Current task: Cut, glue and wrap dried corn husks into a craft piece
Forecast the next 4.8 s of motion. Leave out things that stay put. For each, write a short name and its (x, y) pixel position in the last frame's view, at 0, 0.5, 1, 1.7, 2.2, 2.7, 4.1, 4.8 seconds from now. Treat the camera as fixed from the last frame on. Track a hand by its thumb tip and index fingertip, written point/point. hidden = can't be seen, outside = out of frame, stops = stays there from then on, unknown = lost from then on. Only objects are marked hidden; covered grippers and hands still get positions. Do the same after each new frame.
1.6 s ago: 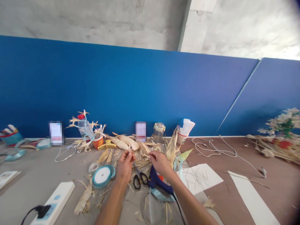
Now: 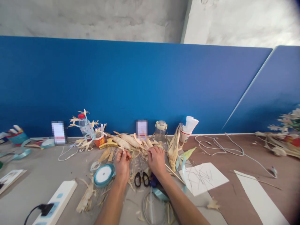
broad dried corn husk: (145, 146) (133, 151) (135, 153) (139, 150) (135, 149) (143, 147) (131, 154) (130, 154)
small corn husk flower piece: (123, 149) (121, 150) (120, 150) hidden hidden (133, 152) (118, 155) (117, 155)
left hand: (127, 150)/(126, 152) (129, 152)/(126, 152) (119, 150)/(127, 150) (135, 154)/(132, 152) (131, 152)/(129, 150) (136, 152)/(135, 152) (126, 149)/(124, 156) (125, 149)/(125, 157)
right hand: (150, 152)/(147, 153) (148, 154)/(143, 154) (151, 152)/(146, 151) (160, 145)/(157, 143) (154, 147)/(156, 138) (142, 155)/(142, 158) (140, 176)/(140, 171) (145, 174)/(144, 168)

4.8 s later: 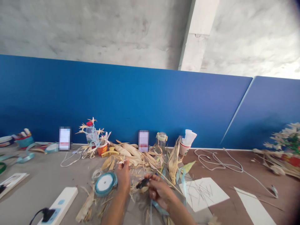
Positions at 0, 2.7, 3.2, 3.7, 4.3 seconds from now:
black-handled scissors: (145, 181) (145, 173) (142, 173) (158, 166) (146, 166)
broad dried corn husk: (134, 161) (138, 161) (139, 162) (141, 164) (141, 165)
small corn husk flower piece: (120, 162) (126, 165) (126, 164) (126, 163) (130, 166)
left hand: (128, 158)/(127, 166) (133, 159)/(135, 168) unknown
right hand: (146, 183)/(146, 178) (141, 173)/(141, 172) (138, 176)/(138, 173) (153, 163)/(154, 160) (145, 172)/(143, 164)

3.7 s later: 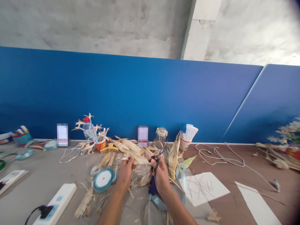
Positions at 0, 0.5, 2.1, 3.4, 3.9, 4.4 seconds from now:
black-handled scissors: (157, 162) (144, 162) (152, 159) (148, 168) stops
broad dried corn husk: (140, 160) (140, 161) (139, 150) (146, 151) (144, 151) (138, 160)
left hand: (134, 155)/(134, 164) (140, 160)/(141, 165) (132, 156)/(134, 161) (137, 157)/(136, 164) stops
right hand: (151, 159)/(153, 156) (143, 169)/(142, 160) (149, 163)/(149, 158) (149, 176)/(146, 173) (149, 175)/(147, 173) (151, 173)/(148, 171)

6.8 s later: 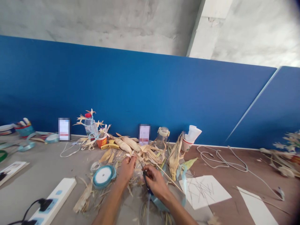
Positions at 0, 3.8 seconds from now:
black-handled scissors: (143, 170) (153, 161)
left hand: (136, 153)/(134, 165) (141, 155)/(141, 157)
right hand: (143, 177)/(142, 172) (146, 166)/(150, 159)

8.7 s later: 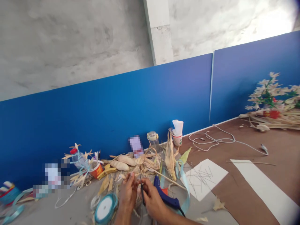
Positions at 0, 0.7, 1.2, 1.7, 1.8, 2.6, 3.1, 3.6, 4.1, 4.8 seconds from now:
black-handled scissors: (142, 185) (140, 189) (140, 191) (141, 189) (141, 189) (140, 191) (140, 194) stops
broad dried corn husk: (136, 172) (132, 173) (132, 175) (133, 175) (133, 175) (131, 175) (128, 175) stops
left hand: (135, 172)/(131, 177) (129, 172)/(126, 179) (130, 172)/(128, 176) (131, 172)/(129, 177) (132, 172)/(130, 178) (130, 172)/(128, 178) (127, 171)/(126, 179) (126, 171)/(127, 178) (125, 171)/(125, 177) (127, 171)/(128, 177)
right hand: (137, 188)/(137, 187) (137, 197)/(136, 191) (136, 198)/(137, 195) (138, 196)/(138, 191) (138, 196)/(137, 191) (137, 198)/(139, 194) (137, 201)/(138, 198) (138, 204)/(138, 199) stops

